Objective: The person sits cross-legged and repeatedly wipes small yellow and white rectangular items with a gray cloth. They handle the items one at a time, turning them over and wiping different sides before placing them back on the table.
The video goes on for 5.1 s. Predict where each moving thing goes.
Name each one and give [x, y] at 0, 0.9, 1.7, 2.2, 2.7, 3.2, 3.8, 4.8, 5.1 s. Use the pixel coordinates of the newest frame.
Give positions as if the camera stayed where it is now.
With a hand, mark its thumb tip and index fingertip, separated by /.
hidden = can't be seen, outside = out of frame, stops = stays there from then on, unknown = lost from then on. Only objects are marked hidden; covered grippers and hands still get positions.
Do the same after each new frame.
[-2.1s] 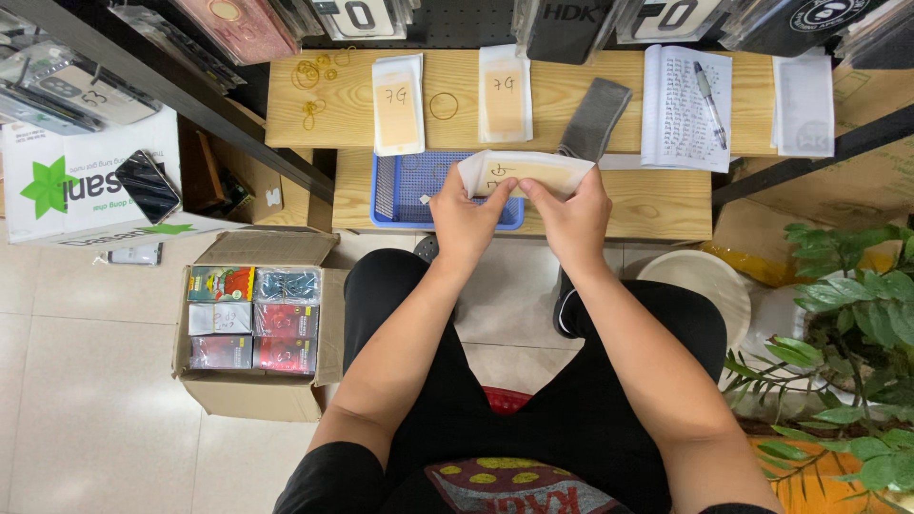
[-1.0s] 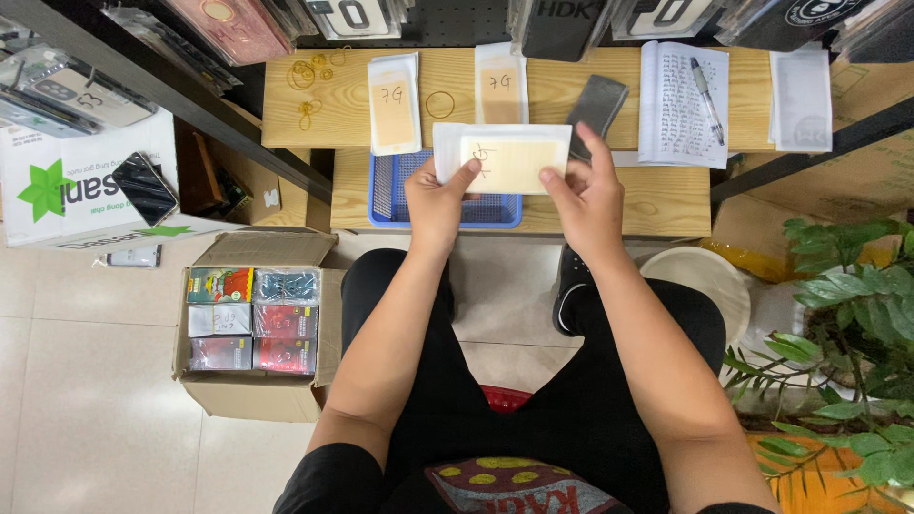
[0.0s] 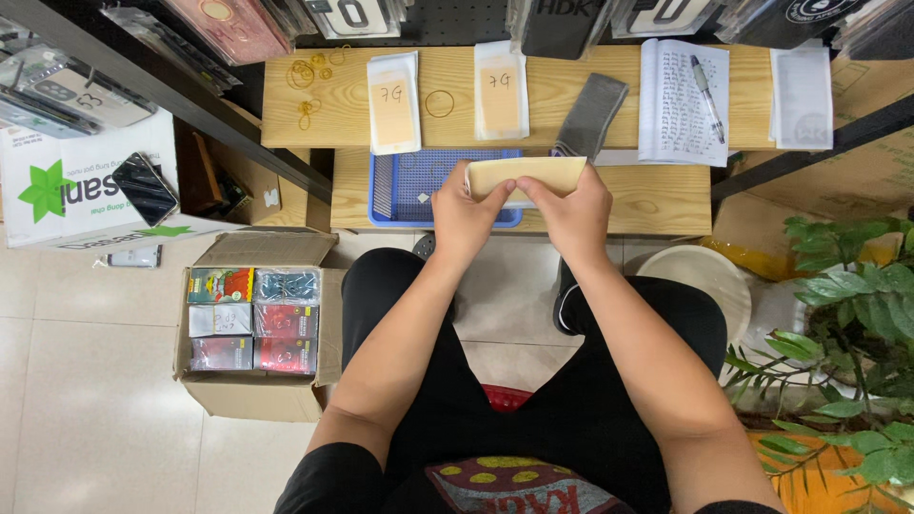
white sleeve packet marked 7G: [526, 176] [518, 172] [510, 118] [491, 91] [481, 96] [502, 132] stops
white sleeve packet marked 7G: [394, 104] [394, 104] [394, 104] [394, 104] [390, 110] [395, 111] [418, 160] [508, 179] [562, 244]
left hand: [511, 184]/[487, 179] [483, 171]/[484, 159] [518, 203]/[499, 172] [526, 203]/[509, 170] [416, 143]/[390, 164] [403, 149]/[402, 160] [406, 196]/[398, 192] [482, 234]/[473, 224] [518, 274]/[502, 246]
right hand: [517, 181]/[549, 173] [546, 172]/[542, 170] [515, 151]/[511, 138] [505, 137]/[499, 114] [510, 143]/[505, 126] [562, 243]/[561, 228] [664, 256]/[669, 253] [524, 250]/[517, 231] [536, 275]/[527, 286]

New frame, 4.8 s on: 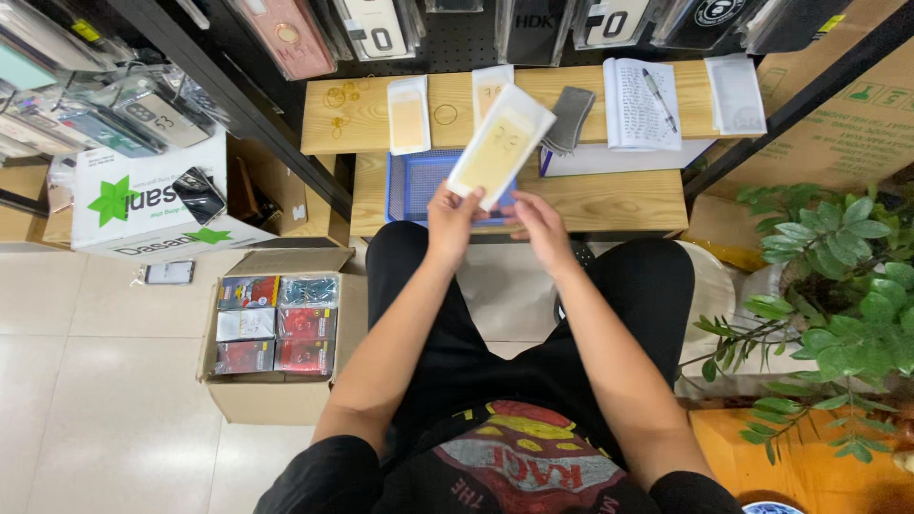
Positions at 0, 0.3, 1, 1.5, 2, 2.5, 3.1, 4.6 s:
white sleeve packet marked 7G: [501, 146] [548, 196] [502, 220] [526, 277] [534, 301] [522, 294] [510, 264] [470, 233]
yellow and white screen protector: hidden hidden [505, 208] [538, 250] [575, 232] [544, 248] [511, 255] [471, 234]
left hand: [482, 188]/[475, 182] [513, 225]/[500, 208] [509, 223]/[502, 225] [540, 266]/[537, 262] [532, 295]/[566, 270] [515, 242]/[560, 253] [493, 220]/[534, 230] [451, 205]/[493, 209]
right hand: [518, 202]/[511, 194] [528, 222]/[521, 235] [501, 256]/[501, 251] [573, 230]/[540, 194] [620, 201]/[592, 174] [581, 212]/[561, 190] [540, 239]/[539, 194] [470, 314]/[449, 279]

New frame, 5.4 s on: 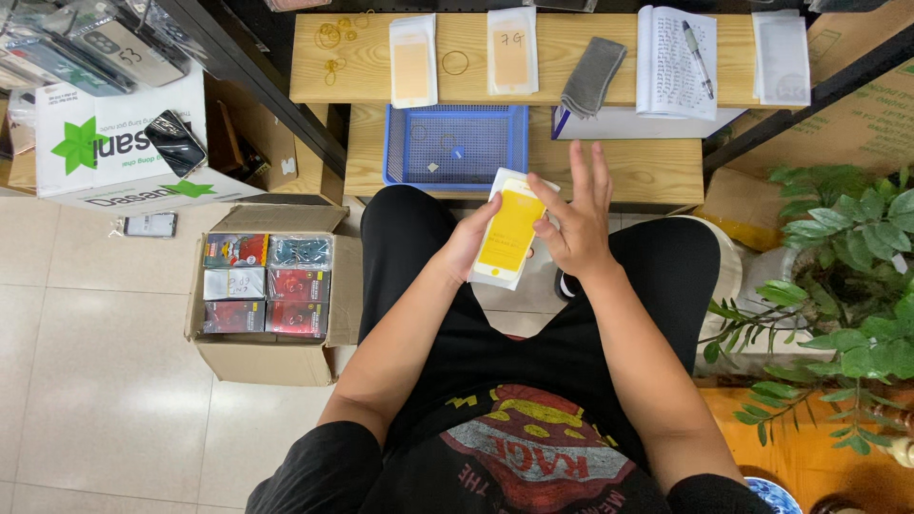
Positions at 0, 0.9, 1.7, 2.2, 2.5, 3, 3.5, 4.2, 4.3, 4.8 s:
white sleeve packet marked 7G: [511, 231] [513, 236] [507, 230] [498, 218] [463, 188] [457, 190] [455, 191] [465, 199] [471, 202] [517, 219]
yellow and white screen protector: [510, 231] [514, 236] [509, 228] [497, 215] [463, 185] [459, 181] [459, 182] [478, 195] [487, 199] [531, 234]
left hand: [503, 192]/[532, 202] [506, 190]/[539, 207] [496, 178]/[528, 191] [480, 175]/[518, 180] [433, 157]/[483, 154] [420, 156]/[434, 132] [418, 157]/[437, 134] [452, 161]/[459, 138] [468, 170]/[477, 143] [542, 235]/[533, 170]
right hand: [535, 225]/[528, 177] [527, 243]/[513, 195] [531, 226]/[537, 172] [520, 239]/[519, 188] [500, 259]/[491, 213] [485, 276]/[473, 230] [500, 259]/[489, 217] [490, 282]/[474, 241] [497, 277]/[477, 235] [548, 228]/[532, 186]

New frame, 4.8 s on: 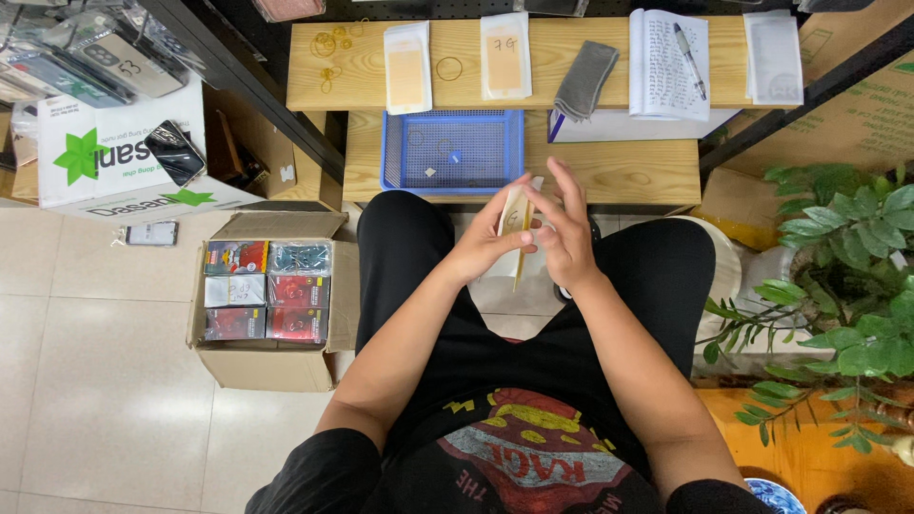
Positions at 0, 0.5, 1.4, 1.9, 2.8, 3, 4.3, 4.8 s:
white sleeve packet marked 7G: [511, 221] [510, 212] [497, 213] [507, 218] [510, 219] [509, 219] [512, 230] [464, 195]
yellow and white screen protector: [526, 236] [525, 224] [568, 221] [561, 222] [559, 222] [558, 221] [515, 229] [472, 194]
left hand: [536, 237]/[527, 173] [534, 249]/[510, 170] [504, 203]/[511, 192] [525, 215]/[528, 201] [526, 217]/[526, 198] [525, 217]/[527, 200] [503, 203]/[528, 203] [453, 173]/[493, 173]
right hand: [541, 230]/[525, 189] [533, 228]/[530, 180] [609, 192]/[564, 164] [600, 188]/[557, 164] [598, 191]/[553, 169] [597, 190]/[553, 169] [524, 228]/[524, 179] [466, 298]/[448, 254]

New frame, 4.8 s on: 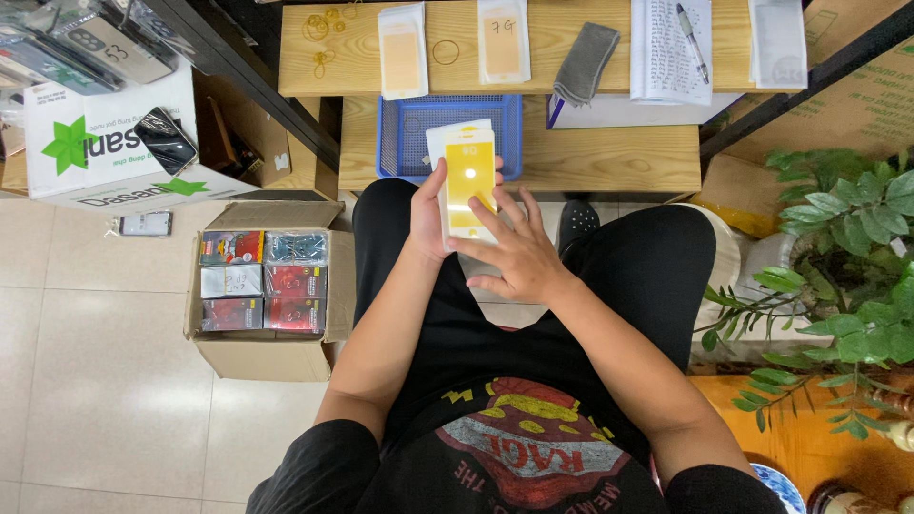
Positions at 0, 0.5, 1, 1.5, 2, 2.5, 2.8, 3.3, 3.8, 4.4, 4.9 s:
white sleeve packet marked 7G: [461, 183] [508, 218] [512, 223] [510, 152] [500, 148] [517, 155] [503, 163] [457, 107] [497, 133] [459, 111] [506, 155]
yellow and white screen protector: [470, 181] [511, 220] [517, 221] [514, 149] [507, 147] [524, 149] [512, 170] [477, 109] [508, 136] [475, 109] [515, 156]
gray cloth: [586, 63] [586, 63] [586, 63] [582, 76] [577, 96] [578, 95] [527, 100] [491, 145] [539, 135] [497, 159] [537, 111]
left hand: [450, 159]/[492, 159] [500, 187]/[531, 197] [508, 188]/[538, 202] [494, 102]/[540, 115] [482, 106]/[531, 117] [509, 117]/[537, 124] [510, 135]/[525, 135] [453, 94]/[491, 90] [501, 103]/[519, 102] [454, 81]/[473, 75] [520, 127]/[527, 119]
right hand: [464, 288]/[445, 243] [518, 232]/[503, 186] [536, 207]/[525, 158] [590, 93]/[595, 103] [575, 100]/[586, 102] [582, 104]/[586, 96] [522, 120]/[509, 109] [483, 172]/[468, 165] [541, 109]/[549, 110] [499, 149]/[509, 141] [539, 100]/[544, 91]

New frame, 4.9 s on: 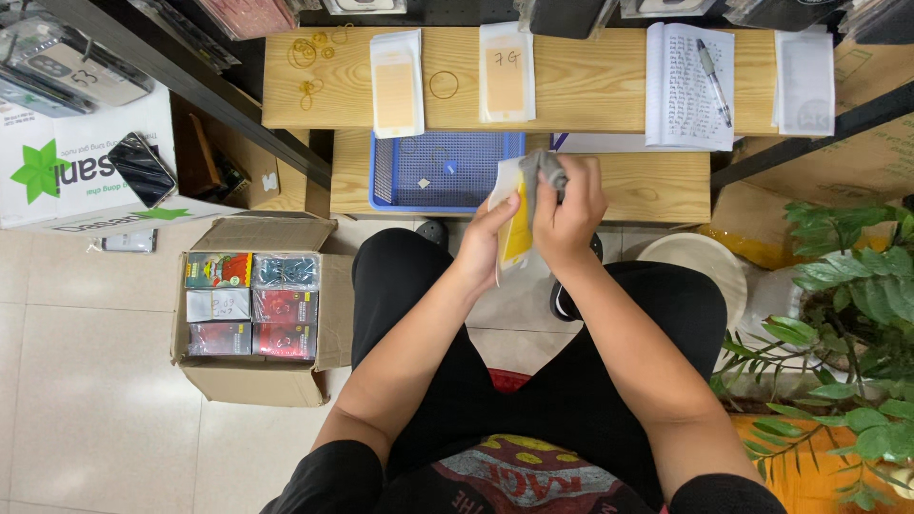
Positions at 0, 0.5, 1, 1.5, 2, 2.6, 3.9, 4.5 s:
white sleeve packet marked 7G: [508, 218] [506, 211] [468, 182] [491, 192] [487, 197] [434, 158] [489, 191] [509, 190]
yellow and white screen protector: [518, 220] [515, 217] [486, 177] [504, 195] [502, 204] [456, 165] [500, 190] [569, 194]
gray cloth: [544, 180] [527, 184] [482, 232] [560, 159] [530, 180] [480, 237] [592, 94] [592, 94]
left hand: [525, 193]/[532, 178] [511, 180]/[523, 180] [460, 154]/[501, 151] [490, 166]/[522, 161] [487, 168]/[509, 164] [419, 136]/[467, 117] [478, 156]/[515, 151] [506, 186]/[520, 161]
right hand: [546, 168]/[552, 158] [538, 173]/[536, 165] [490, 227]/[479, 219] [561, 164]/[565, 148] [505, 204]/[493, 184] [479, 257]/[455, 253] [548, 140]/[552, 109] [616, 150]/[584, 118]

